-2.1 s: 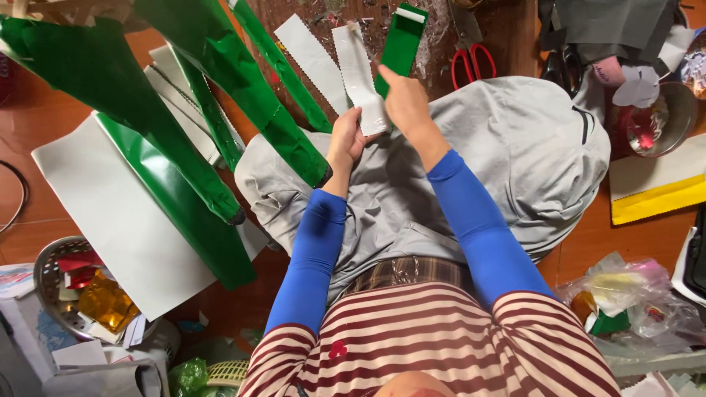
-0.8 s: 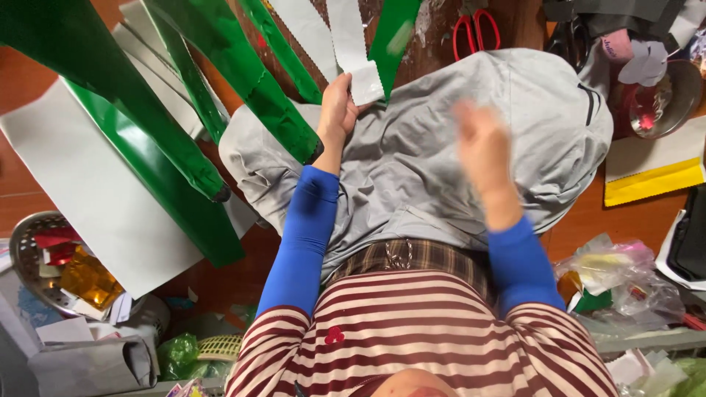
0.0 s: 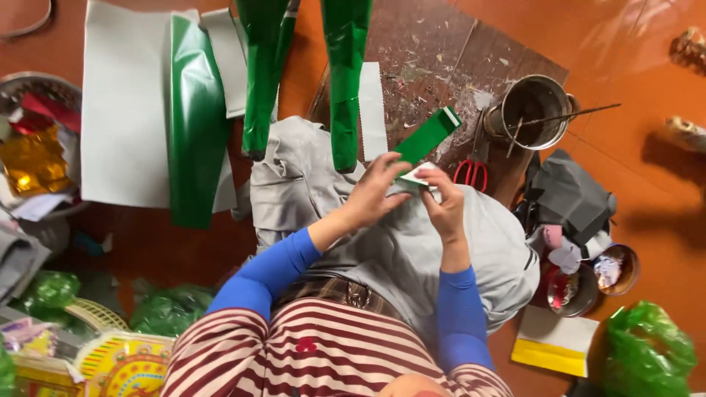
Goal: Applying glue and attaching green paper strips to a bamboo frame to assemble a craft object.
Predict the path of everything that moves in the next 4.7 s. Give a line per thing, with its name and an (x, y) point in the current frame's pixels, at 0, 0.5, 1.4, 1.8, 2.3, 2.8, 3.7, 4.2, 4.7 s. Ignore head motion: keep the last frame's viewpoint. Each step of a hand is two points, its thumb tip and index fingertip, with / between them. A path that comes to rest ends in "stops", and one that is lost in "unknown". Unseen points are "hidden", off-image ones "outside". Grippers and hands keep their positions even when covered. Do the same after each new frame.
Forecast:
green paper strip with white back: (417, 174) (377, 123) outside outside (314, 5) (308, 4) hidden hidden outside
green paper strip with white back: (372, 110) (372, 110) (372, 110) (372, 110) (372, 110) (372, 110) (402, 96) (404, 108) (411, 121)
green paper strip with white back: hidden hidden hidden hidden hidden hidden hidden (432, 106) (464, 95)
left hand: (406, 195)/(406, 166) (298, 114)/(298, 103) outside outside outside outside (383, 160)/(376, 160) (384, 141)/(390, 137) (388, 154)/(386, 143)
right hand: (421, 191)/(421, 183) (435, 138)/(434, 128) (399, 1)/(395, 5) (395, 3)/(390, 3) (390, 7)/(344, 11) (386, 14)/outside (392, 147)/(406, 128) (413, 156)/(413, 155) (519, 151)/(525, 152)

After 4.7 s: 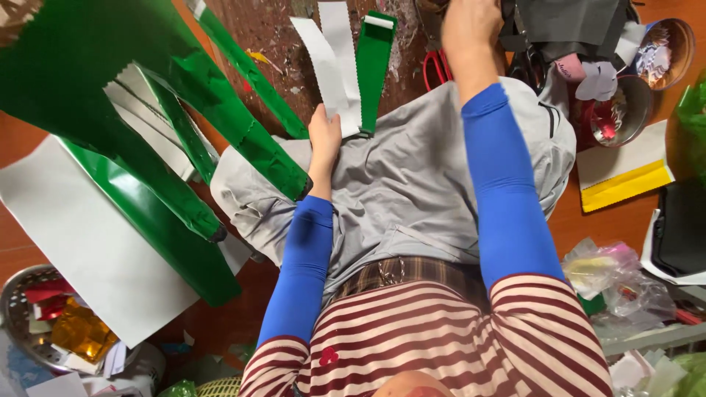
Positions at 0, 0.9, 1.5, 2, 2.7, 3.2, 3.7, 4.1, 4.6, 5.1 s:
green paper strip with white back: (328, 72) (321, 75) (321, 75) (328, 87) (323, 67) (325, 65) (327, 77) (325, 99) (334, 137) outside
thin wooden glue brush: hidden hidden (324, 58) (365, 150) (316, 43) (382, 17) outside stops
left hand: (337, 114)/(326, 105) (318, 103)/(329, 98) (330, 117)/(337, 107) (324, 106)/(333, 99) (326, 103)/(337, 96) (330, 101)/(338, 92) (328, 109)/(339, 102) (329, 123)/(308, 108) (309, 171)/(298, 168) outside
right hand: (454, 3)/outside (424, 59)/(411, 60) (360, 91)/(341, 71) (398, 176)/(383, 161) (348, 74)/(335, 56) (398, 29)/(396, 8) (367, 127)/(357, 102) (361, 119)/(355, 113) (358, 111)/(351, 103) outside

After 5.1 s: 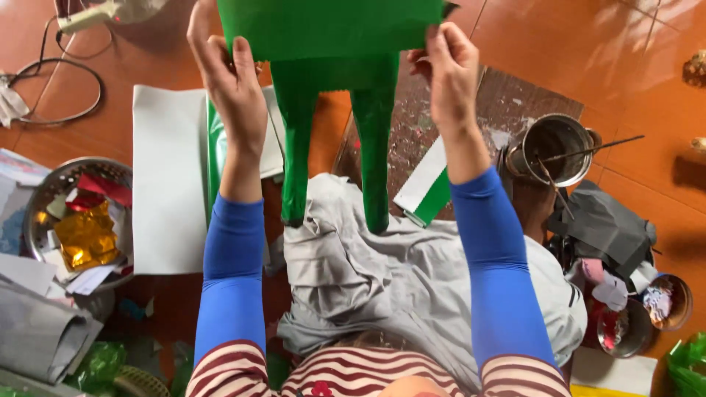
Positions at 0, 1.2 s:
left hand: (238, 38)/(211, 7) (253, 35)/(258, 4)
right hand: (434, 28)/(418, 40) (389, 33)/(387, 7)

